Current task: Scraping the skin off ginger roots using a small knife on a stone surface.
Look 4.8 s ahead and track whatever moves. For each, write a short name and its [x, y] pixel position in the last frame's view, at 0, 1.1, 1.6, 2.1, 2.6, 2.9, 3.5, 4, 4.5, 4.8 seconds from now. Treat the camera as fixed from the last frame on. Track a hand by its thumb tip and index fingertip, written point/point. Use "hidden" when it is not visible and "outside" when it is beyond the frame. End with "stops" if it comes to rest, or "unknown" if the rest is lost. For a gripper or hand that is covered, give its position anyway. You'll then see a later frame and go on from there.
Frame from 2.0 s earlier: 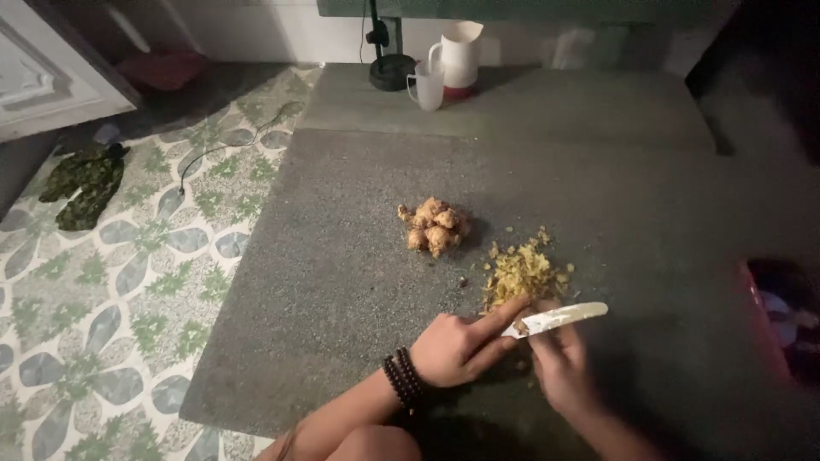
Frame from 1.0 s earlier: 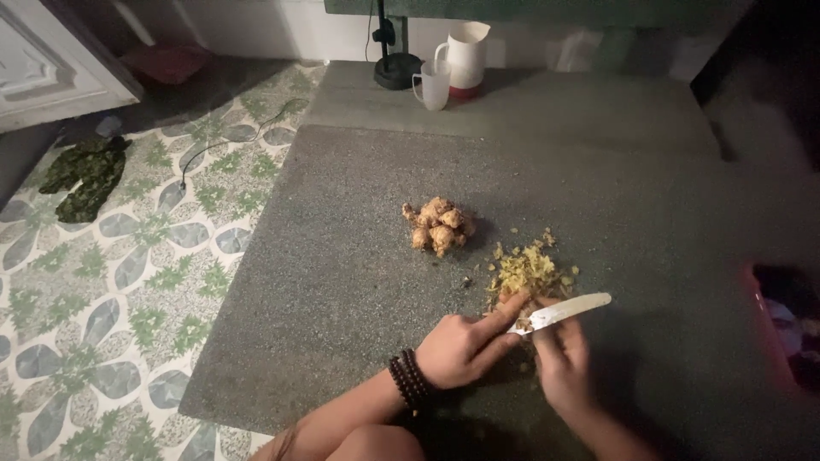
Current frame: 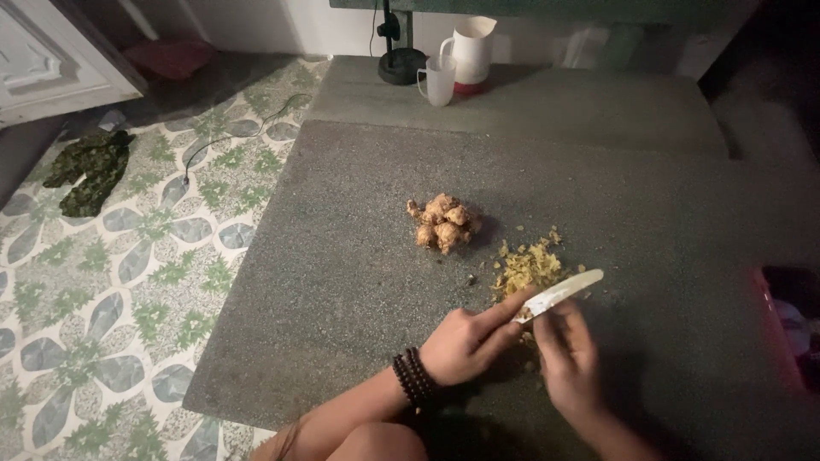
small knife: [553, 296] [560, 305] [575, 331] [563, 324] [559, 301] [568, 324] [563, 328] [563, 328] [563, 330] [561, 313]
small piece of ginger root: [532, 324] hidden [541, 313] [535, 303] [535, 323] [537, 308] [533, 311] [534, 311] [535, 312] [534, 329]
left hand: [513, 330]/[527, 289] [512, 329]/[527, 281] [526, 348]/[534, 287] [513, 346]/[529, 297] [515, 331]/[533, 291] [523, 342]/[529, 284] [517, 345]/[523, 288] [520, 351]/[526, 291] [518, 348]/[530, 296] [514, 337]/[529, 298]
right hand: [542, 323]/[535, 298] [545, 308]/[545, 276] [556, 316]/[545, 288] [555, 323]/[546, 302] [551, 313]/[539, 282] [550, 317]/[543, 284] [543, 327]/[529, 297] [545, 325]/[532, 292] [550, 332]/[543, 296] [548, 324]/[525, 314]

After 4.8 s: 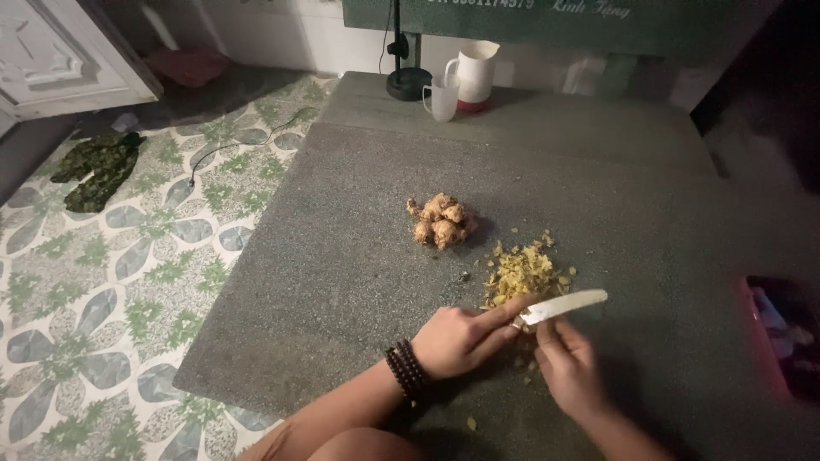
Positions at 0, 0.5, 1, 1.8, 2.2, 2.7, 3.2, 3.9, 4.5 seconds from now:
small knife: [556, 307] [555, 312] [553, 309] [558, 323] [559, 325] [559, 325] [558, 315] [558, 325] [563, 337]
small piece of ginger root: [529, 330] [530, 332] [529, 333] [538, 313] [535, 317] [536, 315] [530, 341] [534, 316] [535, 320]
left hand: [510, 329]/[526, 293] [508, 332]/[525, 290] [508, 332]/[510, 274] [512, 339]/[527, 297] [511, 340]/[529, 296] [513, 344]/[524, 294] [509, 338]/[528, 299] [513, 341]/[530, 296] [513, 348]/[523, 294]
right hand: [543, 326]/[521, 316] [546, 326]/[531, 290] [538, 333]/[529, 304] [544, 335]/[529, 308] [545, 336]/[533, 302] [546, 335]/[540, 303] [546, 334]/[533, 312] stops

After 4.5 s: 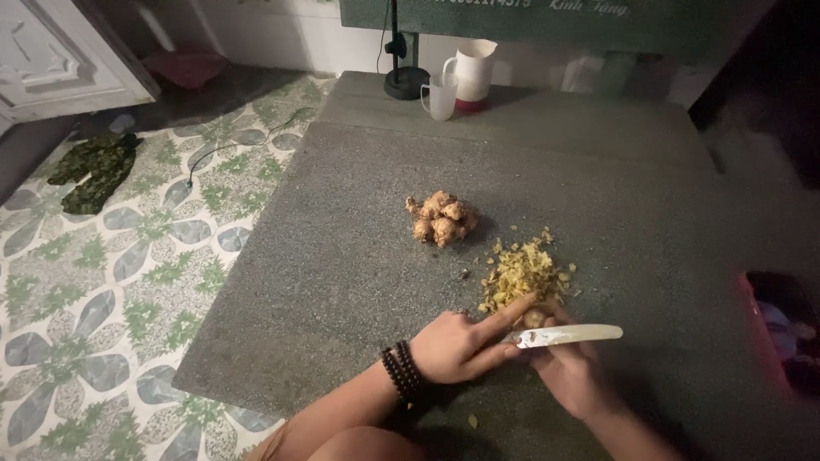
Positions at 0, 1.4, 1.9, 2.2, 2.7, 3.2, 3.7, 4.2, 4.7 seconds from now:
small knife: [564, 336] [561, 310] [561, 328] [565, 333] [560, 311] [559, 312] [560, 333] [559, 311] [558, 307]
small piece of ginger root: [536, 319] [531, 340] [535, 320] [534, 324] [527, 340] [528, 340] [532, 318] [530, 340] [528, 337]
right hand: [544, 333]/[530, 308] [541, 334]/[521, 321] [540, 336]/[523, 315] [540, 340]/[530, 310] [539, 334]/[524, 332] [542, 334]/[524, 321] [541, 335]/[528, 325] [538, 336]/[521, 316] [537, 333]/[523, 318]

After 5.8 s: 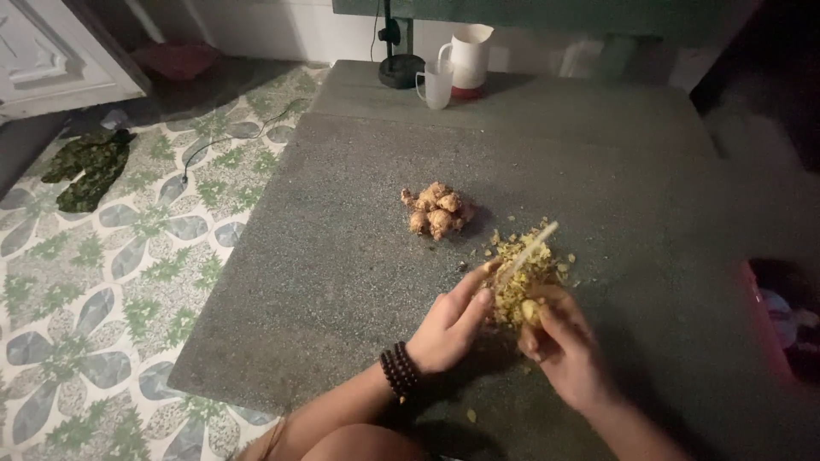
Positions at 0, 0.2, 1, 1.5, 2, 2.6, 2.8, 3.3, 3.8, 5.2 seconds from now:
small knife: [524, 256] [525, 261] [540, 298] [557, 334] [556, 339] [562, 321] [560, 315] [565, 329] [562, 305] [563, 329]
small piece of ginger root: [530, 311] [528, 307] [531, 318] [527, 317] [526, 321] [529, 342] [528, 339] [529, 320] [527, 333] [527, 319]
left hand: [487, 295]/[493, 266] [491, 303]/[500, 309] [506, 322]/[509, 277] [513, 342]/[520, 283] [513, 347]/[523, 288] [516, 339]/[526, 299] [509, 337]/[525, 301] [513, 342]/[525, 291] [511, 329]/[527, 302] [514, 342]/[522, 292]
right hand: [540, 316]/[528, 295] [535, 326]/[520, 292] [549, 321]/[534, 298] [545, 330]/[529, 310] [544, 332]/[528, 304] [538, 329]/[525, 317] [536, 328]/[522, 314] [549, 319]/[525, 316] [537, 325]/[523, 321] [542, 333]/[525, 300]

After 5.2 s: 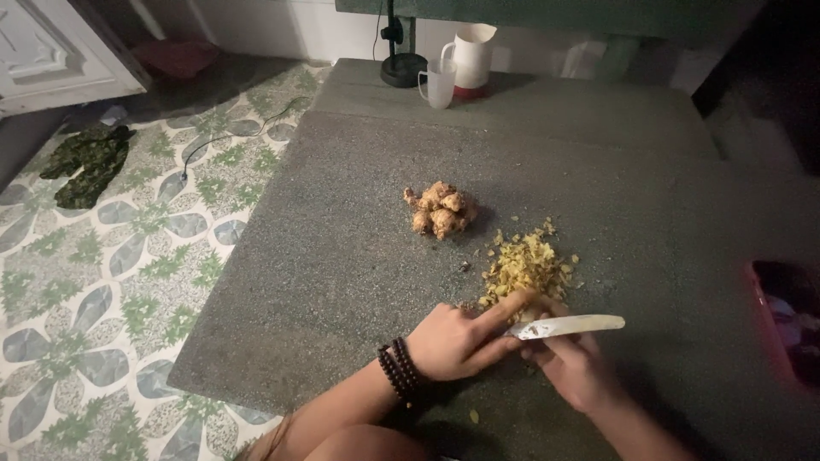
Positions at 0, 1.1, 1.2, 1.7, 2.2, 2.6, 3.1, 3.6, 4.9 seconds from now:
small knife: [562, 327] [534, 269] [527, 266] [558, 319] [559, 314] [533, 273] [563, 324] [558, 310] [564, 329]
left hand: [513, 339]/[522, 289] [494, 302]/[506, 273] [492, 298]/[489, 257] [512, 333]/[527, 285] [513, 332]/[526, 286] [496, 306]/[500, 258] [514, 338]/[529, 288] [508, 332]/[526, 296] [512, 342]/[528, 296]
right hand: [541, 330]/[524, 297] [541, 321]/[519, 304] [543, 322]/[524, 294] [546, 330]/[531, 302] [544, 331]/[531, 309] [546, 314]/[531, 290] [545, 326]/[533, 295] [546, 324]/[532, 297] [541, 334]/[539, 288]

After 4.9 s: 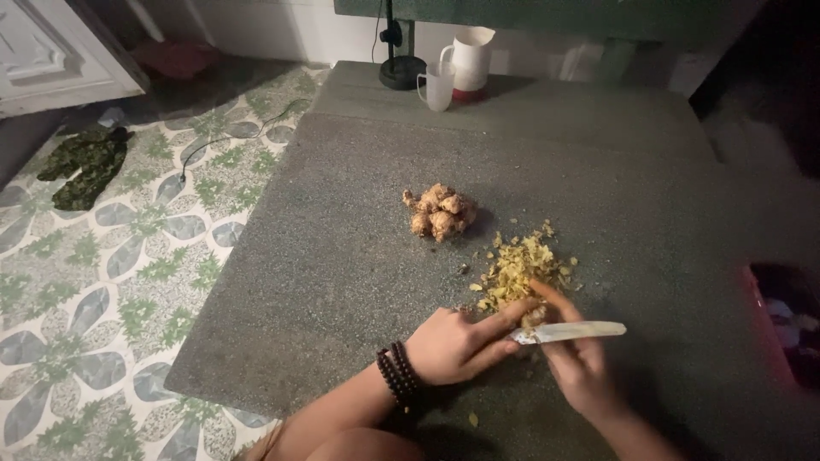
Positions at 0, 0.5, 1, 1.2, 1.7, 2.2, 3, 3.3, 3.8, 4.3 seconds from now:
small knife: [564, 332] [559, 307] [540, 282] [555, 307] [553, 287] [529, 265] [558, 320] [558, 310] [556, 318] [559, 322]
left hand: [512, 345]/[528, 299] [510, 328]/[519, 293] [497, 314]/[500, 269] [509, 331]/[518, 283] [508, 323]/[521, 301] [494, 309]/[502, 303] [512, 338]/[526, 287] [511, 333]/[525, 288] [512, 337]/[524, 288] [510, 340]/[524, 288]
right hand: [541, 337]/[539, 291] [539, 334]/[531, 296] [542, 326]/[538, 298] [544, 326]/[535, 293] [534, 339]/[539, 313] [544, 323]/[543, 290] [544, 337]/[537, 308] [547, 332]/[541, 310] stops

